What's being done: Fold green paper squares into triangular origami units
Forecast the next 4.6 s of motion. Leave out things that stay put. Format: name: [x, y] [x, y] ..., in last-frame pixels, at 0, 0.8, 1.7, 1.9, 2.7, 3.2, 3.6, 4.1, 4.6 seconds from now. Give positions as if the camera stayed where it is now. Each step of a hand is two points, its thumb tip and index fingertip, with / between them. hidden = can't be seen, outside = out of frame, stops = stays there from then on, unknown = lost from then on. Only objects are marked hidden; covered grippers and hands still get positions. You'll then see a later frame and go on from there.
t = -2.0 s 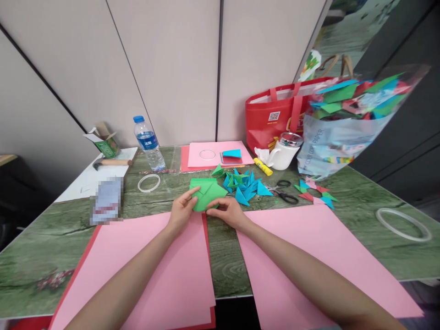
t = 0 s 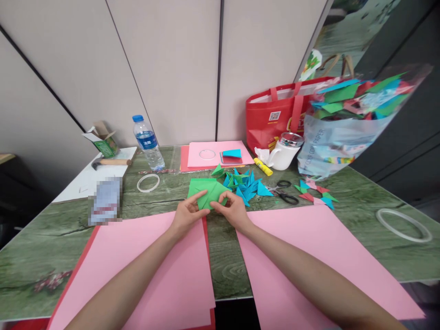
green origami paper: [212, 196] [208, 194] [208, 194] [208, 194] [208, 198] [207, 193] [205, 197] stops
left hand: [211, 211]/[207, 192] [208, 208]/[209, 201] [206, 206]/[206, 199] [205, 205]/[205, 199] [204, 213]/[207, 199] [203, 203]/[207, 195] [198, 200]/[200, 191] stops
right hand: [212, 203]/[221, 205] [210, 208]/[219, 202] [216, 207]/[221, 197] [218, 207]/[220, 198] [220, 199]/[217, 197] [220, 195]/[220, 194] [212, 202]/[213, 202] [214, 208]/[210, 200] [208, 216]/[209, 205]

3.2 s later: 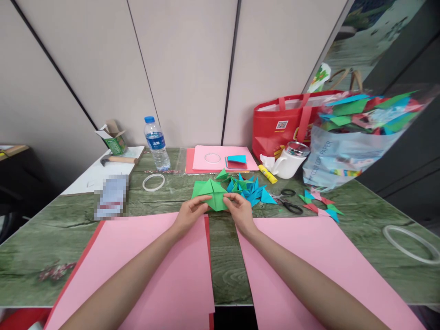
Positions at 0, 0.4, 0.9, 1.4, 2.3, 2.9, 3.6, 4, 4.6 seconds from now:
right hand: [224, 199]/[224, 197] [217, 205]/[218, 205] [218, 211]/[215, 203] [211, 218]/[213, 208] [211, 213]/[215, 213] [214, 209]/[222, 206] [214, 210]/[220, 202] [215, 211]/[224, 197] [214, 211]/[217, 199]

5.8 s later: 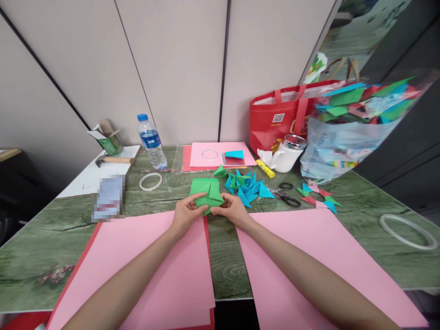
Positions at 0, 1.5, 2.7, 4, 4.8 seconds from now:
right hand: [212, 212]/[214, 203] [208, 216]/[212, 199] [212, 210]/[211, 200] [216, 199]/[215, 196] [217, 200]/[216, 200]

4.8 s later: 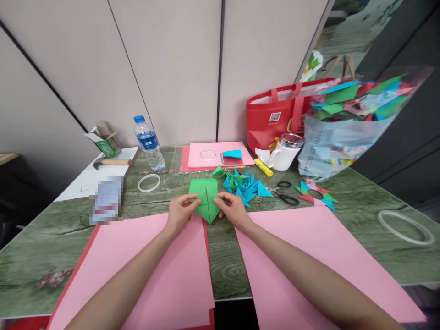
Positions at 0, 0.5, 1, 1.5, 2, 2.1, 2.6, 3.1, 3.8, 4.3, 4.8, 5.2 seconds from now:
green origami paper: [208, 204] [208, 210] [209, 213] [213, 223] [210, 213] [207, 205] [209, 201] [208, 200] [205, 193] stops
left hand: [201, 200]/[199, 197] [206, 203]/[203, 209] [209, 208]/[202, 213] [214, 215]/[205, 221] [210, 207]/[203, 213] [205, 202]/[201, 208] [206, 205]/[210, 199] [205, 208]/[207, 201] [207, 206]/[193, 181] [207, 207]/[203, 195] stops
right hand: [215, 200]/[214, 201] [212, 204]/[214, 207] [211, 205]/[214, 208] [208, 209]/[211, 211] [213, 202]/[210, 203] [211, 205]/[211, 200] [214, 204]/[216, 202] [212, 208]/[212, 201] [211, 205]/[215, 206] [210, 208]/[217, 200] stops

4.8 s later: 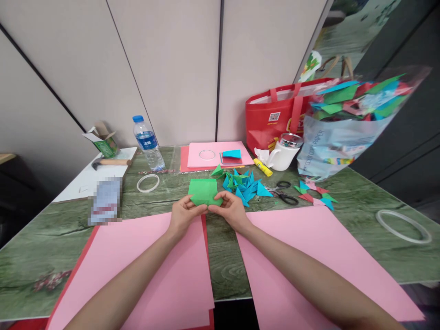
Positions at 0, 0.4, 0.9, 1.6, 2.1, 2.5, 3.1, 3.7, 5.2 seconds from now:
green origami paper: [206, 195] [205, 195] [206, 198] [206, 199] [205, 199] [208, 201] [206, 206] [208, 204] [215, 215]
left hand: [207, 207]/[204, 197] [207, 206]/[203, 198] [207, 207]/[200, 200] [209, 210]/[203, 203] [207, 210]/[201, 202] [202, 198]/[201, 209] [203, 202]/[205, 201] [209, 209]/[207, 208] [216, 219]/[217, 227]
right hand: [210, 208]/[216, 200] [209, 208]/[215, 200] [207, 210]/[213, 196] [208, 213]/[212, 199] [208, 213]/[213, 199] [208, 212]/[211, 207] [209, 213]/[207, 198] [211, 206]/[214, 197] [217, 196]/[223, 210]

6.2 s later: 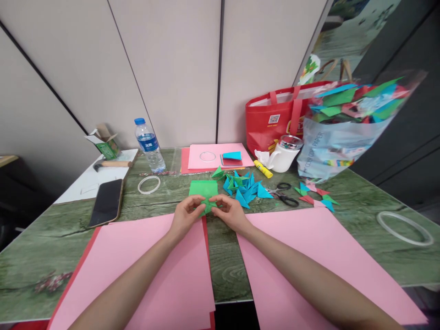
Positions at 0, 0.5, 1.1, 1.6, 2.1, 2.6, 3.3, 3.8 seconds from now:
green origami paper: [208, 205] [207, 209] [206, 208] [206, 207] [206, 207] [211, 208] [213, 212] [214, 215]
left hand: [206, 207]/[205, 202] [207, 210]/[205, 204] [206, 209]/[208, 202] [206, 208]/[208, 206] [207, 208]/[203, 202] [214, 213]/[215, 213] [215, 217]/[217, 218] [219, 220]/[218, 221]
right hand: [211, 210]/[210, 203] [210, 212]/[207, 202] [210, 209]/[208, 203] [212, 208]/[208, 205] [211, 207]/[208, 203] [213, 203]/[212, 204] [211, 207]/[211, 206] [210, 211]/[213, 214]

